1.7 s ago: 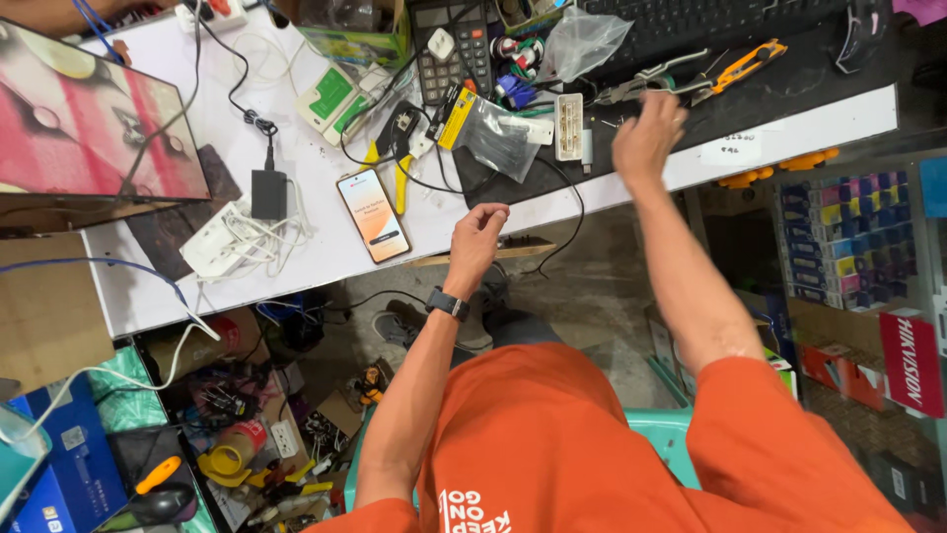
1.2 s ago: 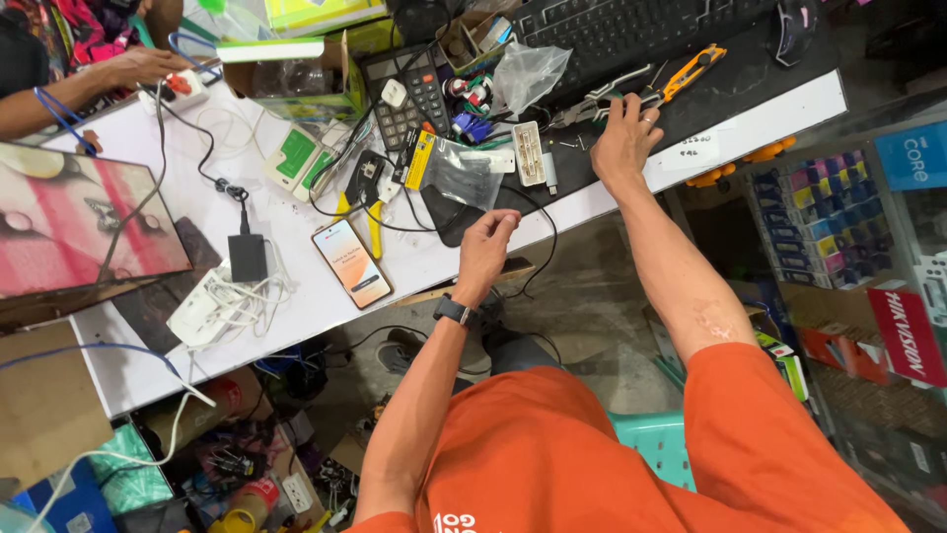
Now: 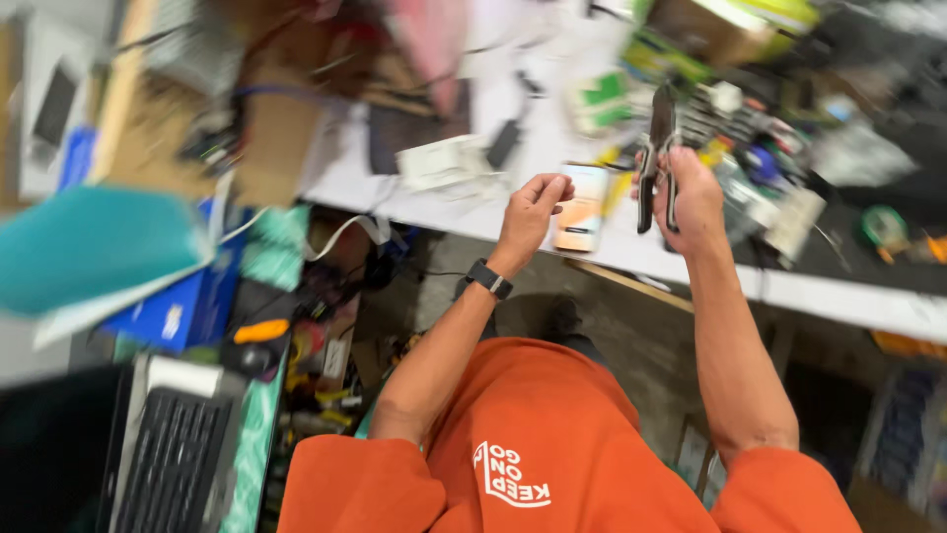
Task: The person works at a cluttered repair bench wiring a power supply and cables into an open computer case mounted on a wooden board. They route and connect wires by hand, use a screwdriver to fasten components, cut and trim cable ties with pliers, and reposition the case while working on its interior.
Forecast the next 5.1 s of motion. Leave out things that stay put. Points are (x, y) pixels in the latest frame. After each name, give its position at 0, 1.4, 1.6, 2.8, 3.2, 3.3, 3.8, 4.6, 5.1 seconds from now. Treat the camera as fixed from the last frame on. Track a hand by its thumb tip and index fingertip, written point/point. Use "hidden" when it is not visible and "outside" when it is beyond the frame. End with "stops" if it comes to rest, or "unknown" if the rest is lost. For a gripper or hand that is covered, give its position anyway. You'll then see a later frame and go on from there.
black and grey wire stripper pliers: (660, 152) (343, 155) (343, 156) (354, 162) (350, 146) (348, 146) (347, 149) (352, 145) (353, 131)
left hand: (557, 183)/(568, 183) (335, 157)/(353, 136) (335, 159)/(352, 138) (344, 164)/(356, 146) (347, 150)/(357, 132) (345, 149)/(354, 132) (345, 153)/(354, 137) (345, 150)/(345, 133) (342, 135)/(348, 122)
right hand: (668, 156)/(653, 155) (381, 194)/(366, 168) (379, 191)/(365, 167) (382, 196)/(374, 188) (374, 188)/(363, 172) (371, 188)/(361, 172) (369, 191)/(359, 176) (366, 182)/(359, 172) (352, 164)/(345, 154)

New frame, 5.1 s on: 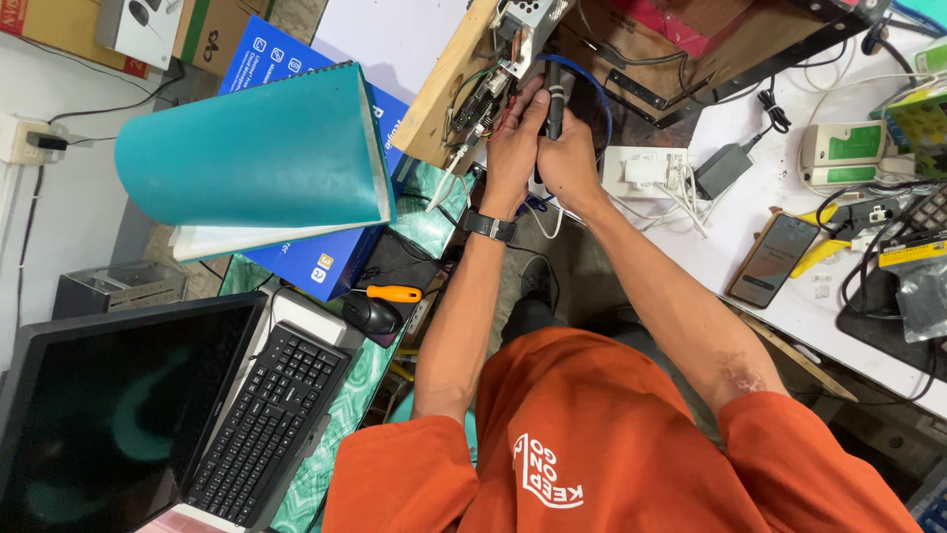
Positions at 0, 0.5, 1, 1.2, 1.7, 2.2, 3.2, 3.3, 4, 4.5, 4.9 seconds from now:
black and grey wire stripper pliers: (555, 98) (555, 94) (556, 95) (558, 96) (556, 99) (557, 98) (709, 212) (748, 235) (905, 361) (896, 356) (896, 356)
clear plastic packet with yellow header: (920, 292) (920, 292) (920, 292) (920, 292) (920, 292) (920, 292) (920, 292) (920, 292) (920, 292) (926, 264) (918, 253)
left hand: (543, 99)/(543, 82) (543, 97)/(540, 78) (547, 103)/(542, 79) (547, 104)/(540, 82) (548, 107)/(542, 83) (547, 111)/(536, 84) (677, 232)/(667, 187) (706, 252)/(701, 208) (832, 308)/(833, 298) (882, 257)/(902, 247) (899, 254)/(892, 255)
right hand: (536, 133)/(532, 119) (536, 118)/(529, 112) (538, 131)/(531, 116) (538, 132)/(533, 118) (539, 126)/(534, 120) (537, 141)/(529, 119) (680, 244)/(696, 214) (711, 261)/(734, 224) (828, 356)/(849, 320) (864, 289)/(891, 272) (850, 287)/(870, 270)

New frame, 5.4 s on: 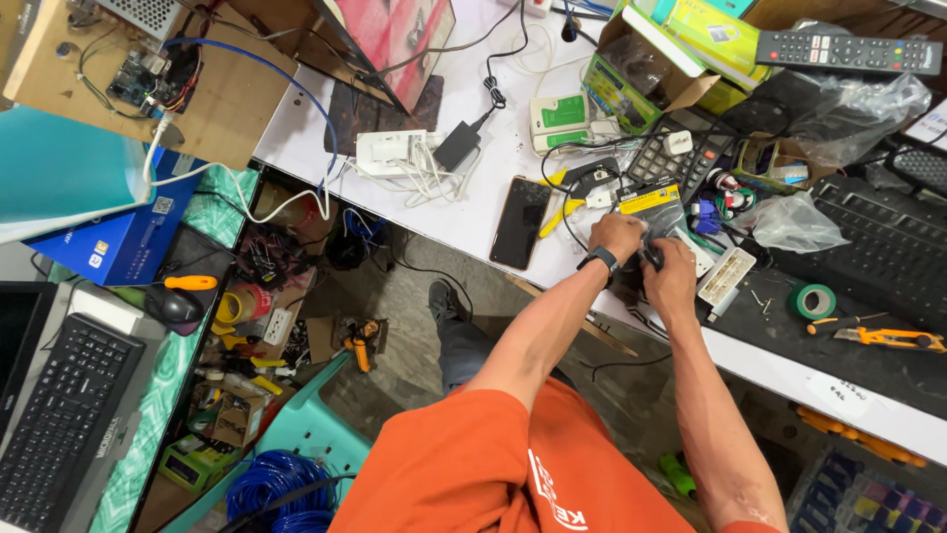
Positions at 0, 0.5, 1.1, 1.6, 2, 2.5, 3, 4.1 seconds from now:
left hand: (651, 218)/(652, 223) (661, 218)/(655, 222) (644, 210)/(634, 203) (606, 190)/(600, 190) (409, 123)/(422, 121) (326, 42)/(332, 31) (323, 33)/(325, 16) (328, 50)/(339, 60)
right hand: (643, 259)/(653, 236) (640, 261)/(650, 240) (638, 258)/(649, 239) (613, 214)/(611, 207) (500, 191)/(496, 188) (384, 132)/(382, 135) (365, 95)/(355, 76) (345, 73)/(341, 63)

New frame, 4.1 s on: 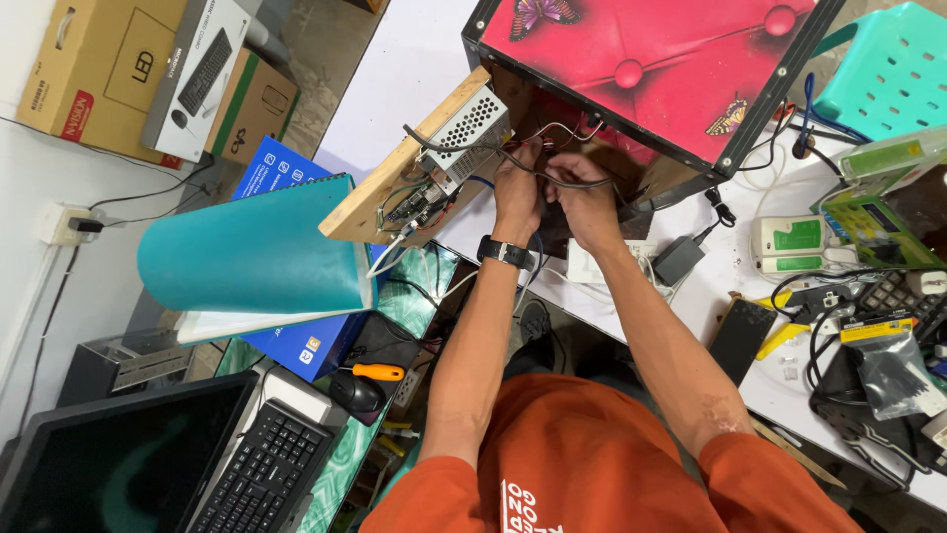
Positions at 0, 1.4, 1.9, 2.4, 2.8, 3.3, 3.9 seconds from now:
left hand: (534, 141)/(543, 151) (538, 140)/(547, 134) (543, 140)/(548, 136) (540, 140)/(547, 136) (542, 141)/(549, 132) (549, 164)/(548, 146) (550, 153)/(558, 157)
right hand: (554, 169)/(549, 158) (562, 143)/(564, 134) (557, 133)/(556, 126) (551, 141)/(553, 130) (558, 144)/(557, 136) (571, 169)/(572, 163) (563, 157)/(565, 150)

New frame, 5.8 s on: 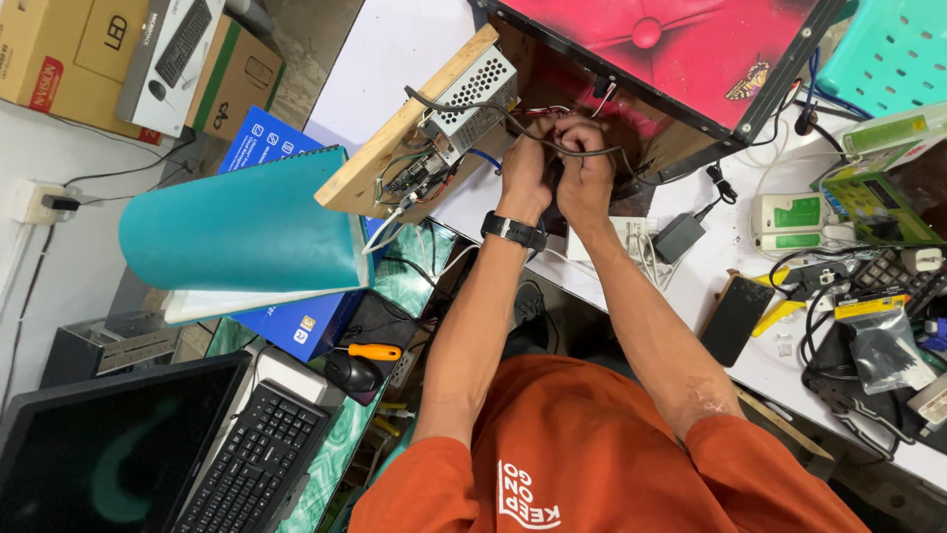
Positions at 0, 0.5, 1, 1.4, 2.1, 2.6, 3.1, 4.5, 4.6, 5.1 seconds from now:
black and grey wire stripper pliers: (861, 410) (861, 410) (861, 410) (861, 410) (812, 395) (766, 310) (605, 204) (578, 158) (577, 167) (679, 268)
left hand: (547, 118)/(554, 117) (544, 116)/(552, 120) (572, 203)/(581, 209) (719, 289)/(723, 287) (789, 341)/(790, 338) (686, 257)/(695, 260) (540, 147)/(540, 147) (545, 136)/(549, 120) (548, 143)/(551, 131) (636, 253)/(637, 248)
right hand: (568, 138)/(567, 137) (560, 143)/(562, 136) (623, 227)/(618, 218) (758, 306)/(761, 299) (798, 413)/(816, 391) (744, 333)/(751, 331) (609, 241)/(601, 229) (587, 196)/(585, 184) (588, 208)/(583, 190) (671, 295)/(674, 285)

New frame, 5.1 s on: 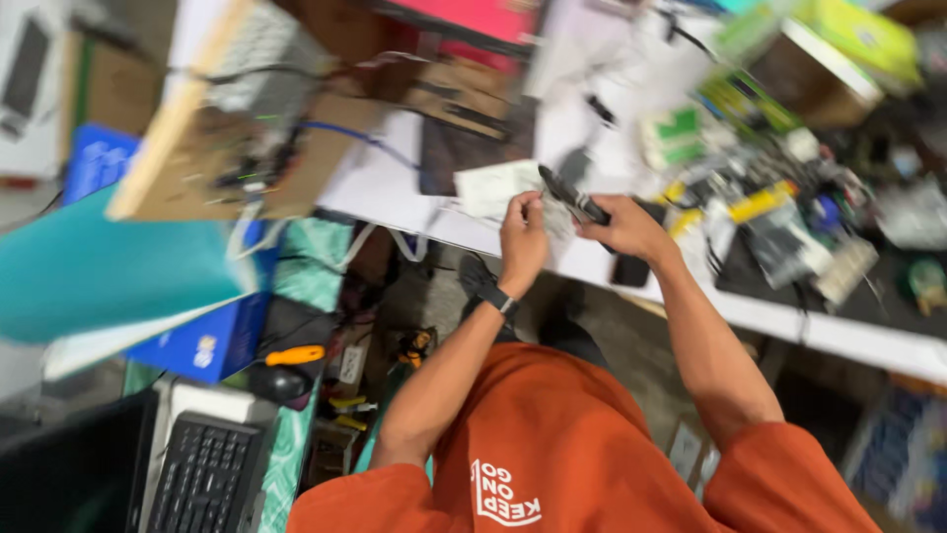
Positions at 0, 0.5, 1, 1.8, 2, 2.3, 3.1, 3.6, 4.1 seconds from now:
black and grey wire stripper pliers: (579, 204) (758, 236) (772, 232) hidden hidden hidden (751, 287) stops
black power plug with cord: outside outside outside outside outside outside outside (576, 36) (576, 36)
left hand: (536, 199)/(538, 194) (675, 247)/(671, 240) (674, 237)/(673, 229) (588, 214)/(594, 205) (592, 208)/(599, 202) (572, 185)/(577, 183) (581, 191)/(585, 187) (560, 217)/(565, 211) (503, 250)/(508, 240)
right hand: (580, 233)/(581, 223) (721, 256)/(740, 253) (735, 229)/(749, 228) (641, 1)/(650, 8) outside outside outside (613, 58)/(632, 48) (545, 170)/(545, 164)

